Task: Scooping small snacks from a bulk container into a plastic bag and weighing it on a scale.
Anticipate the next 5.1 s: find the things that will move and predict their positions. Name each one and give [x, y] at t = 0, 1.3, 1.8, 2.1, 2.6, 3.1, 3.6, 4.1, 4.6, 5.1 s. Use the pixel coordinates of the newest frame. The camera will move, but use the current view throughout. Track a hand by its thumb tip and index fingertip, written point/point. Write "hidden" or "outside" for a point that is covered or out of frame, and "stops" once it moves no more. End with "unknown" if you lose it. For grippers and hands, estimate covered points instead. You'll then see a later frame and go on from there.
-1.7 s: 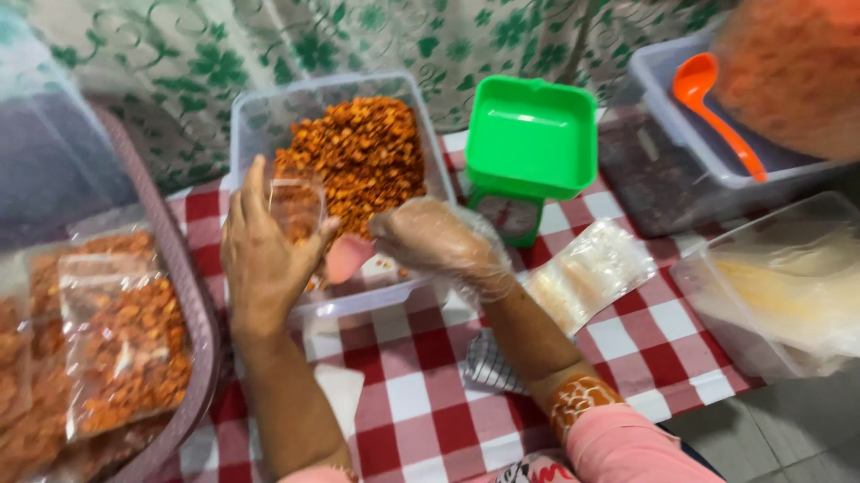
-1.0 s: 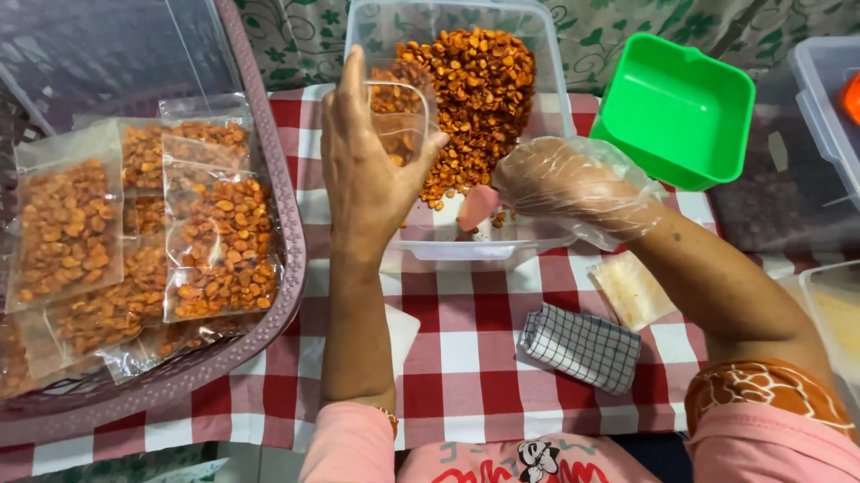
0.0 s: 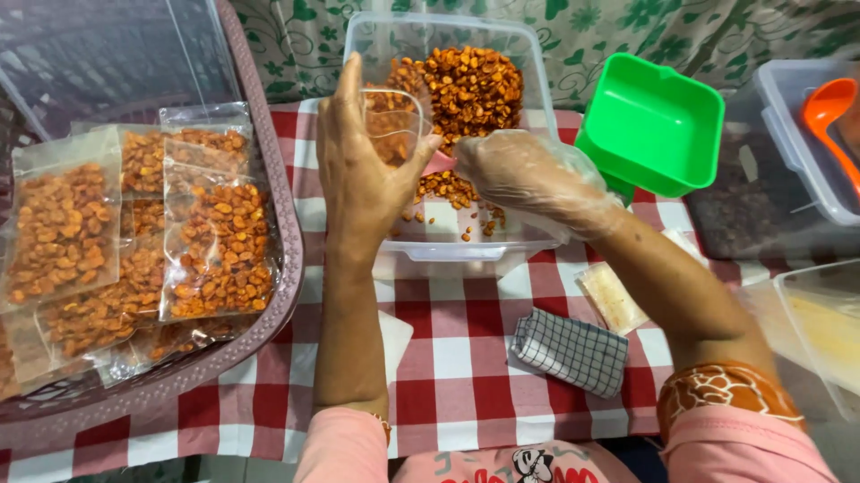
pink plastic scoop: [438, 162] [525, 83] [485, 108] [485, 106] [508, 102] [505, 102] [506, 101] stops
small clear plastic snack bag: [394, 126] [413, 152] [418, 166] stops
left hand: [439, 144]/[347, 59] [449, 175]/[390, 88] [452, 178]/[387, 96] [451, 178]/[389, 93] [450, 179]/[391, 91] stops
right hand: [465, 161]/[486, 178] [574, 120]/[568, 132] [537, 141]/[548, 143] [536, 139]/[551, 140] [556, 137]/[560, 137] [551, 138]/[562, 140] [554, 137]/[563, 143] [553, 139]/[564, 143] [557, 138]/[567, 148] [556, 138]/[569, 149]

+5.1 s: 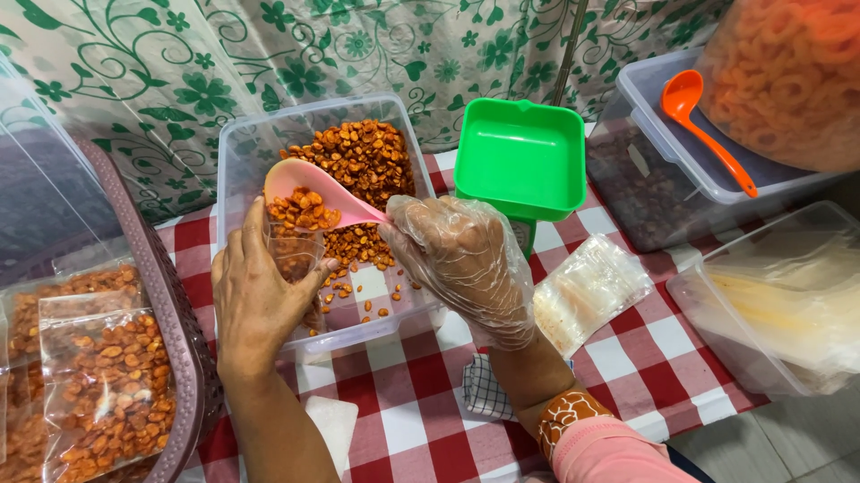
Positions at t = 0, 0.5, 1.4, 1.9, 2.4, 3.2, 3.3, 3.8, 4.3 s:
right hand: [385, 219]/[401, 226] [385, 221]/[403, 227] [386, 219]/[397, 226] [385, 220]/[399, 228] [379, 218]/[388, 217] stops

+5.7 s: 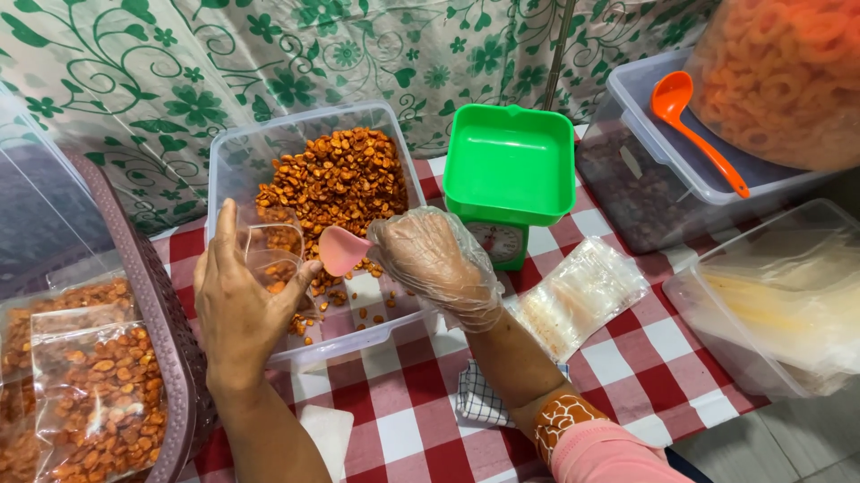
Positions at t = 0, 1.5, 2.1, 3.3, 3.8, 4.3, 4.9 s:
pink plastic scoop: [344, 250] [338, 261] [338, 265] hidden hidden hidden [292, 199]
left hand: [321, 266]/[227, 202] [318, 270]/[247, 212] [315, 271]/[244, 214] [313, 267]/[231, 214] [313, 265]/[226, 213] stops
right hand: [383, 249]/[400, 260] [368, 250]/[397, 260] [374, 254]/[396, 256] [364, 301]/[387, 294] [350, 277]/[348, 274] [269, 270]/[262, 263] [363, 210]/[365, 228]

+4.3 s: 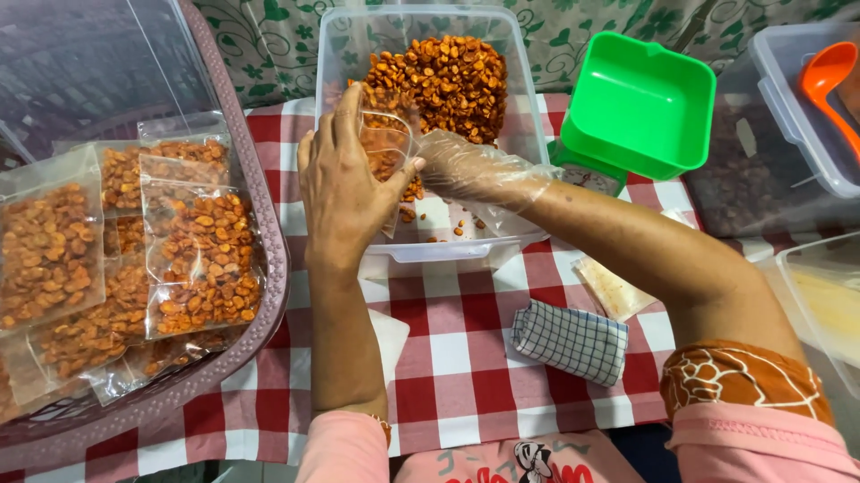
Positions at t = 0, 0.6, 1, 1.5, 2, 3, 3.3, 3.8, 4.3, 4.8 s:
pink plastic scoop: hidden [451, 81] [473, 87] [497, 87] [503, 90] [510, 92] [506, 93] stops
left hand: [422, 164]/[352, 86] [425, 166]/[357, 87] [429, 171]/[360, 91] [432, 175]/[362, 96] [432, 179]/[367, 98] stops
right hand: [398, 156]/[371, 153] [519, 110]/[517, 129] [537, 123]/[526, 120] [560, 123]/[551, 118] [563, 124]/[558, 117] [565, 122]/[562, 123] [562, 126]/[558, 123] stops

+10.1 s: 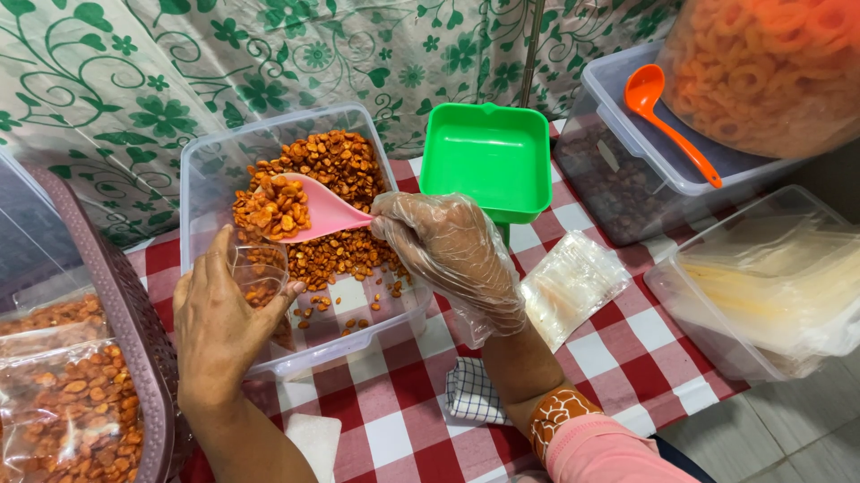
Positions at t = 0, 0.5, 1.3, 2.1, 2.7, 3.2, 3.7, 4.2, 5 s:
pink plastic scoop: [312, 211] [312, 210] [312, 212] [312, 211] [312, 211] [313, 209] [318, 204] [303, 223] [292, 237]
small clear plastic snack bag: [261, 272] [260, 272] [261, 274] [260, 273] [260, 273] [259, 272] [262, 274] [270, 280] [271, 287]
right hand: [379, 222]/[377, 214] [380, 222]/[377, 213] [378, 223]/[376, 214] [379, 222]/[377, 214] [379, 221]/[378, 215] [380, 222]/[377, 212] [382, 218]/[382, 211] [366, 230]/[367, 224] [359, 232]/[366, 244]

